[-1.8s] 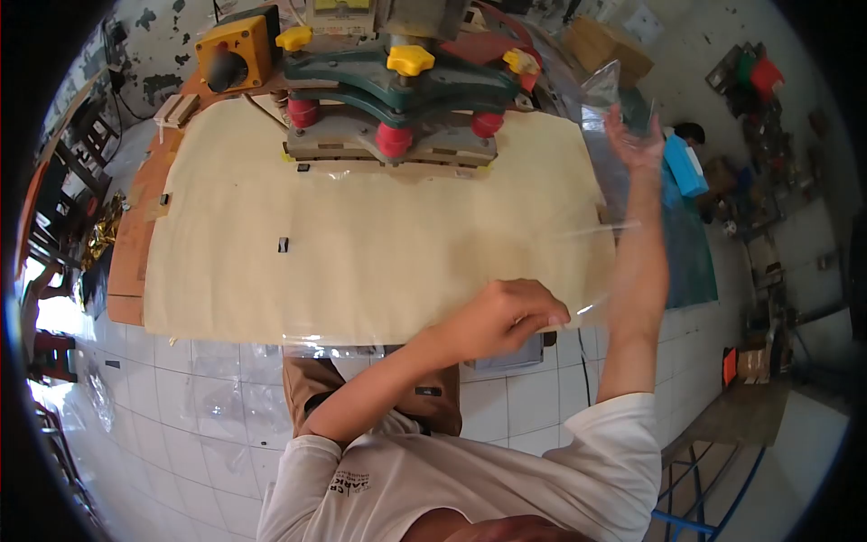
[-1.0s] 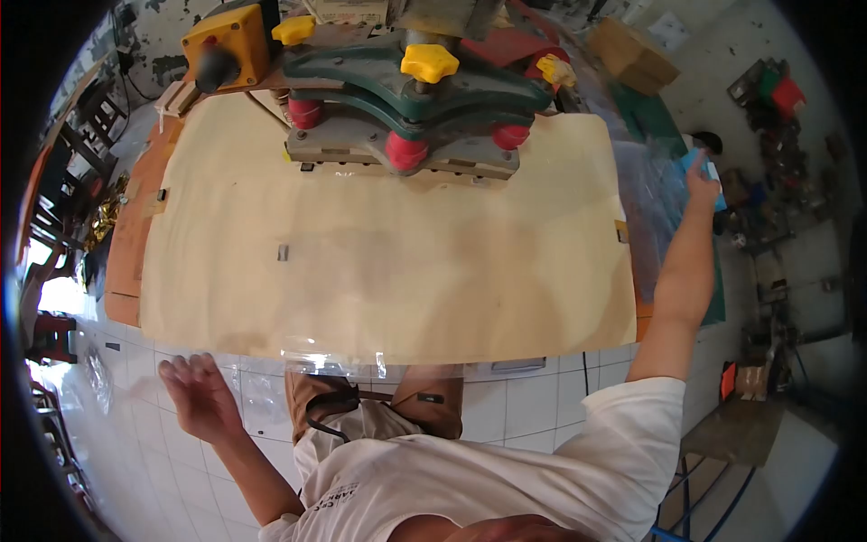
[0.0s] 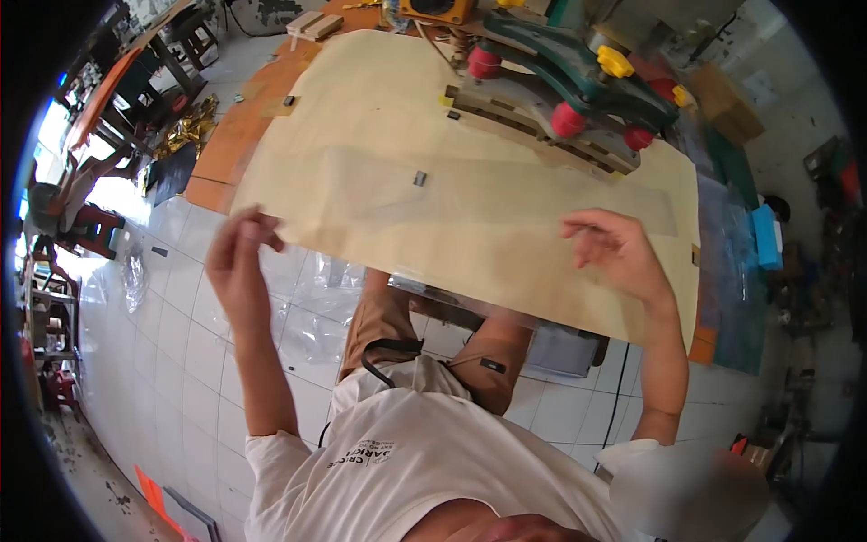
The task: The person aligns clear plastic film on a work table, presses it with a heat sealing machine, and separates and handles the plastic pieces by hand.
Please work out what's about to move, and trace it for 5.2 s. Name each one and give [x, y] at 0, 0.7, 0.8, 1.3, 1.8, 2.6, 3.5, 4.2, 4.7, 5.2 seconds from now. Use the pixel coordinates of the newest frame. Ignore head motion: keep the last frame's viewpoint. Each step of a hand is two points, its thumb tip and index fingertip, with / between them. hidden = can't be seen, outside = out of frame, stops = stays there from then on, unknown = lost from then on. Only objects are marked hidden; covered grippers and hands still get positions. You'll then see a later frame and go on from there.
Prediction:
clear plastic film sheet: [440, 203] [479, 254] [487, 258] [504, 257] [540, 225] [578, 219] [531, 312] [435, 410] [476, 390] [637, 285]
left hand: [253, 228]/[261, 211] [410, 240]/[402, 207] [384, 214]/[389, 209] [388, 247]/[382, 218] [347, 148]/[364, 146] [329, 119]/[353, 120] [380, 218]/[378, 148] [416, 387]/[424, 388] [475, 381]/[497, 380] [372, 283]/[373, 280]
right hand: [578, 244]/[564, 218] [530, 312]/[522, 306] [552, 317]/[542, 309] [609, 283]/[600, 273] [722, 282]/[719, 273] [771, 351]/[770, 338] [672, 445]/[677, 435] [489, 409]/[435, 324] [502, 402]/[488, 383] [819, 229]/[806, 219]

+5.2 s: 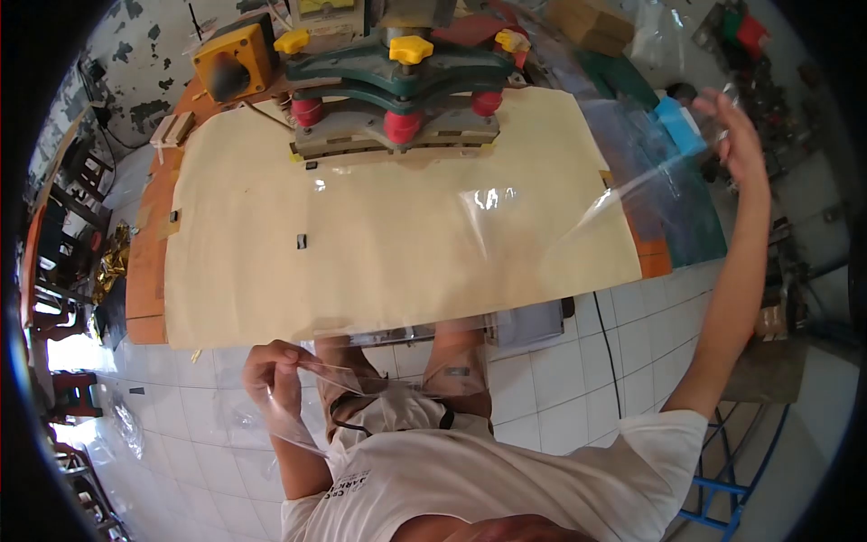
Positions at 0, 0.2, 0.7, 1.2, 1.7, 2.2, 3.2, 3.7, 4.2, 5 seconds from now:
clear plastic film sheet: [522, 257] [532, 248] [506, 234] [424, 288] [388, 361] [355, 385] [154, 404] [157, 403] [170, 399] [366, 229]
left hand: [284, 363]/[287, 359] [285, 347]/[286, 342] [293, 312]/[295, 310] [367, 239]/[378, 236] [342, 309]/[333, 273] [292, 309]/[291, 308] unknown
right hand: [722, 96]/[705, 93] [760, 52]/[755, 50] [685, 63]/[683, 67] [485, 292]/[478, 230] [383, 256]/[386, 283] [340, 325]/[342, 328] [433, 436]/[417, 429] [446, 438]/[422, 429] [440, 444]/[410, 417] [605, 178]/[604, 179]

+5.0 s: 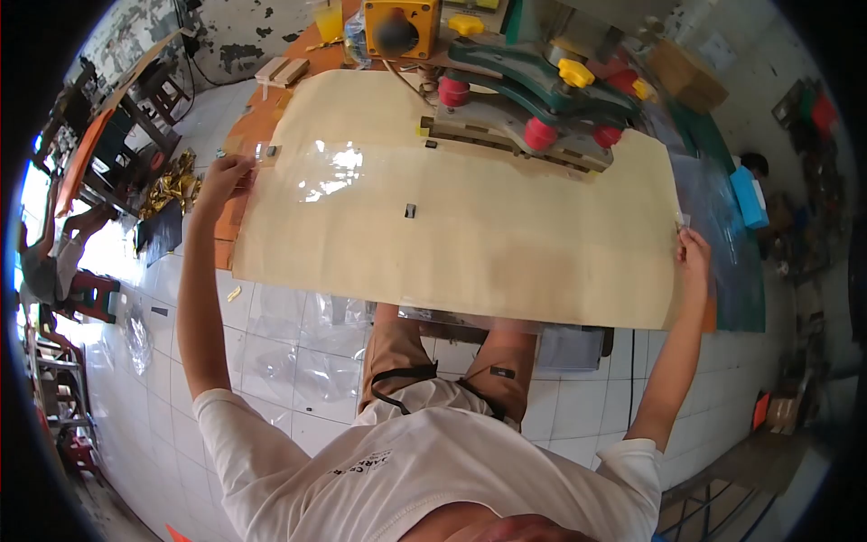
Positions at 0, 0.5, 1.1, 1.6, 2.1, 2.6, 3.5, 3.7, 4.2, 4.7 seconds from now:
clear plastic film sheet: [474, 217] [469, 218] [499, 235] [493, 234] [491, 230] [480, 220] [462, 218] [464, 220] [483, 230] [487, 240]
left hand: [250, 157]/[252, 167] [280, 162]/[261, 169] [301, 170]/[293, 159] [319, 176]/[305, 152] [325, 176]/[303, 151] [383, 188]/[381, 153] [353, 158]/[333, 137] [329, 152]/[301, 140] [330, 158]/[302, 142] unknown
right hand: [680, 230]/[679, 230] [678, 228]/[681, 232] [680, 248]/[680, 242] [631, 225]/[653, 217] [632, 223]/[656, 215] [597, 217]/[613, 196] [590, 213]/[611, 190] unknown

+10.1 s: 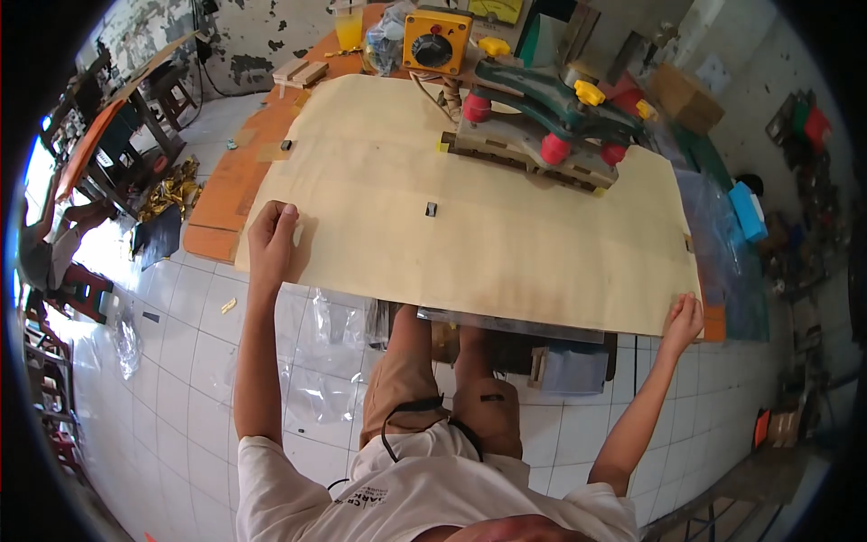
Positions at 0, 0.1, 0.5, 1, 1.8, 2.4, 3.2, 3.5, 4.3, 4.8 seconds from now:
left hand: [290, 206]/[294, 220] [290, 206]/[294, 219] [287, 209]/[291, 221] [285, 211]/[289, 222] [286, 211]/[288, 220] [286, 210]/[289, 219] [412, 204]/[409, 193] [410, 213]/[409, 193] stops
right hand: [694, 292]/[680, 297] [694, 292]/[680, 298] [692, 293]/[679, 298] [691, 292]/[677, 299] [689, 292]/[675, 300] [688, 292]/[675, 303] [678, 248]/[688, 253] [686, 243]/[686, 245] [625, 230]/[637, 210] [606, 207]/[608, 208]

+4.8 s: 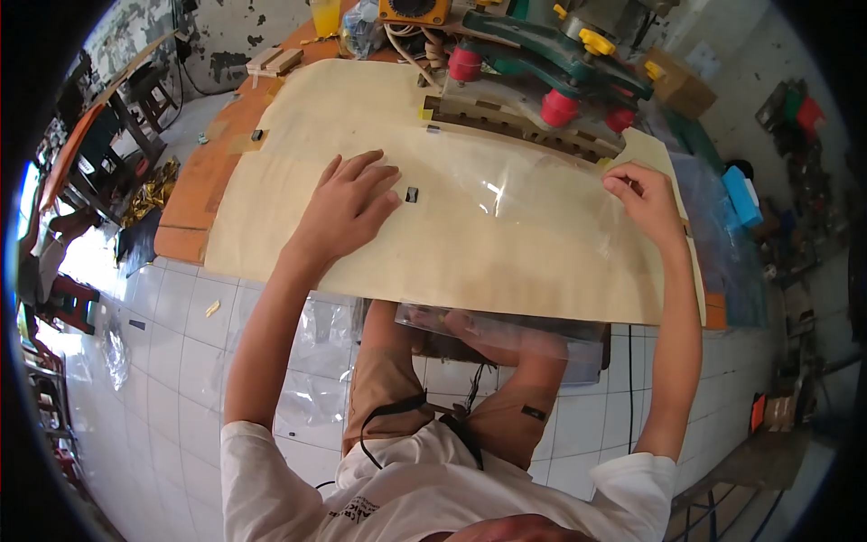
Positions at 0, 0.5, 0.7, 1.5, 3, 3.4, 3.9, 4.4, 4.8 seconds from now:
clear plastic film sheet: [488, 210] [491, 207] [496, 205] [497, 227] [495, 214] [492, 214] [470, 212] [469, 213] [477, 218]
left hand: [392, 197]/[392, 171] [451, 152]/[449, 134] [454, 147]/[450, 141] outside [369, 156]/[365, 130] [369, 158]/[361, 132] [349, 151]/[326, 125] [340, 150]/[313, 127] [337, 150]/[308, 128]
right hand: [606, 186]/[609, 187] [641, 195]/[650, 186] [641, 215]/[653, 193] [633, 204]/[631, 177] [660, 219]/[654, 202] [689, 186]/[691, 178] [625, 196]/[646, 183] [645, 214]/[662, 207] unknown

